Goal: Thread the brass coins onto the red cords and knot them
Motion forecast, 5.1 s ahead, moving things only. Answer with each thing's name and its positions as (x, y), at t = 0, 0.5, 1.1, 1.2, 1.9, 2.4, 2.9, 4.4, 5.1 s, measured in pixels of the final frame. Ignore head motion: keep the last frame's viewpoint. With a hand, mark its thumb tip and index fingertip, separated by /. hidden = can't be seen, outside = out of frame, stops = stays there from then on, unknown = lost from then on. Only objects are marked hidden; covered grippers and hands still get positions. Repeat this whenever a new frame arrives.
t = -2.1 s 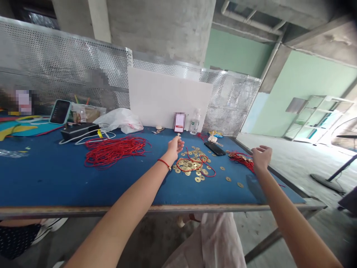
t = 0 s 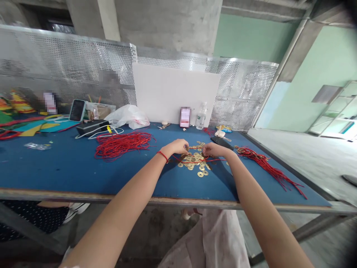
red cord with brass coins: (199, 161) (201, 159) (194, 150) (194, 150) (191, 150) (191, 148) (191, 147) (193, 147) (195, 148)
left hand: (186, 155)/(188, 150) (188, 156)/(188, 155) (196, 147)/(195, 147) (195, 144)/(195, 146) (193, 137)/(190, 135) (194, 138)/(192, 135) (193, 138)/(192, 135) (195, 142)/(192, 136) (199, 143)/(195, 137)
right hand: (205, 155)/(205, 156) (210, 156)/(209, 157) (197, 143)/(198, 144) (196, 142)/(196, 143) (199, 140)/(197, 142) (194, 140)/(195, 141) (193, 142)/(194, 143) (194, 139)/(193, 138) (195, 139)/(195, 141)

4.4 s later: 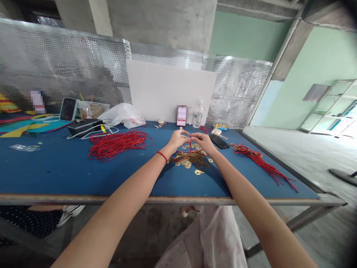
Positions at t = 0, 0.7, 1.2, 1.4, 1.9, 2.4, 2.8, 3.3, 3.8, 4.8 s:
red cord with brass coins: (190, 146) (192, 147) (194, 146) (193, 143) (189, 131) (196, 132) (200, 135) (196, 136) (188, 145) (195, 141)
left hand: (192, 140)/(189, 135) (196, 142)/(192, 136) (195, 139)/(193, 136) (193, 138)/(193, 135) (183, 128)/(183, 126) (172, 124)/(170, 123) (163, 124)/(163, 124) (161, 126)/(156, 128) (165, 126)/(163, 126) (201, 138)/(199, 141)
right hand: (191, 138)/(189, 137) (192, 138)/(192, 139) (200, 131)/(200, 133) (206, 128)/(206, 131) (224, 128)/(225, 130) (240, 132)/(238, 134) (244, 137)/(243, 137) (242, 135)/(241, 135) (221, 128)/(220, 130) (210, 126)/(211, 129)

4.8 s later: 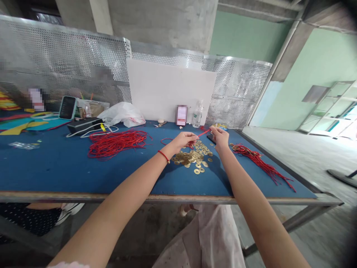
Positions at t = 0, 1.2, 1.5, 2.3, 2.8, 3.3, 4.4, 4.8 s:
red cord with brass coins: (194, 141) (198, 159) (209, 170) (206, 163) (202, 161) (198, 158) (195, 137) (194, 144)
left hand: (200, 137)/(198, 141) (190, 154)/(193, 156) (201, 138)/(199, 140) (193, 133)/(191, 131) (184, 128)/(182, 128) (194, 130)/(199, 139) (190, 137)/(191, 140) (189, 139)/(190, 142)
right hand: (210, 125)/(210, 129) (226, 133)/(225, 133) (212, 130)/(212, 133) (192, 135)/(189, 137) (188, 143)/(184, 148) (199, 129)/(197, 132) (225, 132)/(224, 131) unknown

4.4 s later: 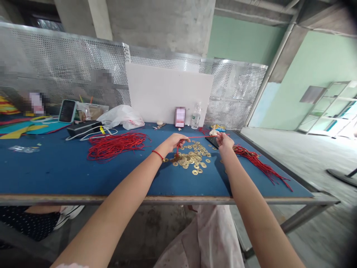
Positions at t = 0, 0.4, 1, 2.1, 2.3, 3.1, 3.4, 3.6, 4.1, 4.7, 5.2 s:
red cord with brass coins: (192, 138) (192, 145) (193, 147) (191, 145) stops
left hand: (188, 138)/(189, 142) (187, 141)/(188, 144) (191, 142)/(191, 147) (213, 159)/(215, 154) (225, 190)/(233, 176) (224, 196)/(242, 189) (221, 200)/(244, 193) (220, 189)/(241, 190) (221, 190)/(240, 190) (221, 193)/(236, 185) (212, 181)/(228, 174)

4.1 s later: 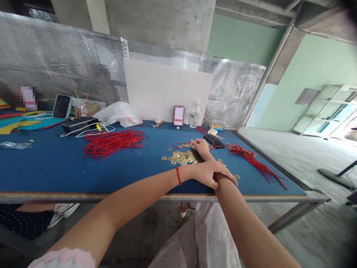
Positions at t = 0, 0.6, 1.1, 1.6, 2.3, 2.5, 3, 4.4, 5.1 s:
red cord with brass coins: (189, 144) (189, 143) (189, 143) (189, 143) (189, 142) (192, 142) (202, 142) (194, 141) (190, 142)
left hand: (219, 188)/(237, 188) (218, 191)/(234, 183) (210, 179)/(226, 172) (231, 223)/(252, 205) (218, 181)/(221, 168) (215, 171)/(216, 162) (202, 142)/(203, 138) (182, 139)/(179, 142) (189, 142)/(186, 144)

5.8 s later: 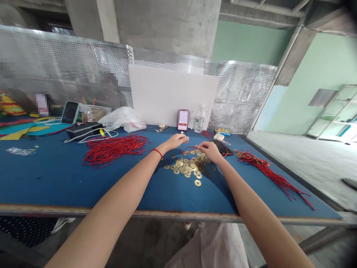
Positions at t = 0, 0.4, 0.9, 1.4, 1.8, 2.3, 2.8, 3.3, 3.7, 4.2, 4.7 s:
left hand: (189, 137)/(188, 143) (200, 148)/(198, 151) (196, 145)/(195, 148) (194, 144)/(192, 147) (194, 143)/(193, 146) (200, 151)/(198, 152) (201, 142)/(197, 145) (202, 141)/(198, 143) (200, 141)/(198, 143) (202, 136)/(201, 138) (196, 134)/(194, 135)
right hand: (197, 147)/(198, 151) (198, 146)/(197, 150) (200, 144)/(201, 144) (197, 147)/(197, 146) (199, 146)/(198, 147) (202, 140)/(200, 141) (198, 142)/(199, 143) (201, 139)/(198, 142) (200, 140)/(200, 143) (200, 142)/(201, 146) (194, 145)/(195, 146)

